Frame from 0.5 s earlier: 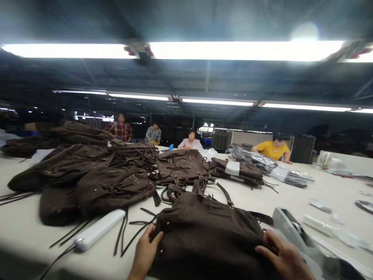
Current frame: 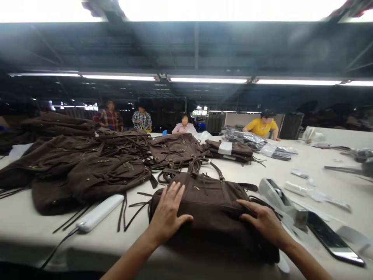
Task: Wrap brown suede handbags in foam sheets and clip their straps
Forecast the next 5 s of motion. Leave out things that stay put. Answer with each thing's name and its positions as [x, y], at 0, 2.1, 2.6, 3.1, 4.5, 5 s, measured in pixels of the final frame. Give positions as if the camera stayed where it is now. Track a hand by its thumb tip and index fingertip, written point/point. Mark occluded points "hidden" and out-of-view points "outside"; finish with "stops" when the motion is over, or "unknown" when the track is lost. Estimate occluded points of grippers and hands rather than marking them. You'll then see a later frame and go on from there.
brown suede handbag: [211, 216] [209, 200] [211, 199] [213, 200] [201, 204] [199, 207]
left hand: [189, 213]/[184, 187] [178, 207]/[186, 201] [169, 229]/[184, 206] unknown

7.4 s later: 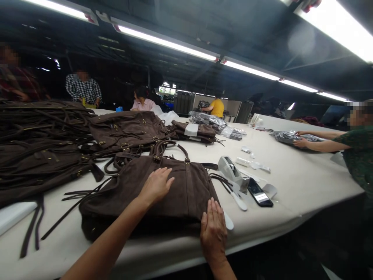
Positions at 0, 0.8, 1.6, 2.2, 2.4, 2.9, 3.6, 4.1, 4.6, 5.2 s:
brown suede handbag: [153, 194] [153, 197] [154, 199] [149, 198] [150, 196] [149, 195] [149, 200] [147, 195] [144, 195] [148, 195]
left hand: [170, 180]/[170, 171] [174, 193]/[176, 188] [189, 191]/[193, 187] [192, 194]/[195, 177] unknown
right hand: [205, 215]/[210, 200] [211, 230]/[211, 212] [224, 214]/[213, 203] [201, 185]/[199, 191] [200, 186]/[199, 188] [204, 175]/[199, 170] [203, 179]/[202, 181] [193, 173]/[197, 178] [189, 174]/[195, 178] [201, 169]/[200, 176]

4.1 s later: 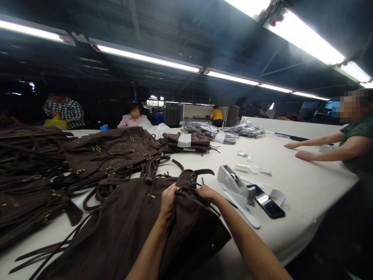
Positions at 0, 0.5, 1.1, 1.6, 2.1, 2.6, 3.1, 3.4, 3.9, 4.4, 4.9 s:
brown suede handbag: [140, 233] [137, 234] [141, 231] [144, 231] [148, 227] [147, 229] [140, 237] [140, 241] [143, 237] [140, 240] [145, 237]
left hand: [179, 188]/[182, 187] [177, 186]/[180, 181] [193, 197]/[193, 184] [208, 205]/[208, 193] [210, 209]/[209, 201] [214, 228]/[217, 211] [217, 238]/[221, 223] [218, 239]/[221, 226] [221, 243]/[225, 227] [223, 261]/[227, 229] [197, 254]/[189, 224]
right hand: [193, 191]/[199, 196] [189, 194]/[196, 197] [201, 184]/[202, 192] [202, 187]/[204, 193] unknown

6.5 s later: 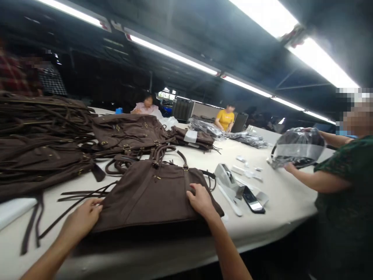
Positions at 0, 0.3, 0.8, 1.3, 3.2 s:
brown suede handbag: [156, 198] [164, 202] [163, 203] [165, 205] [149, 187]
right hand: [190, 191]/[191, 186] [139, 179]/[131, 175] [120, 186]/[118, 189] [132, 155]/[131, 157] [154, 116]/[153, 118]

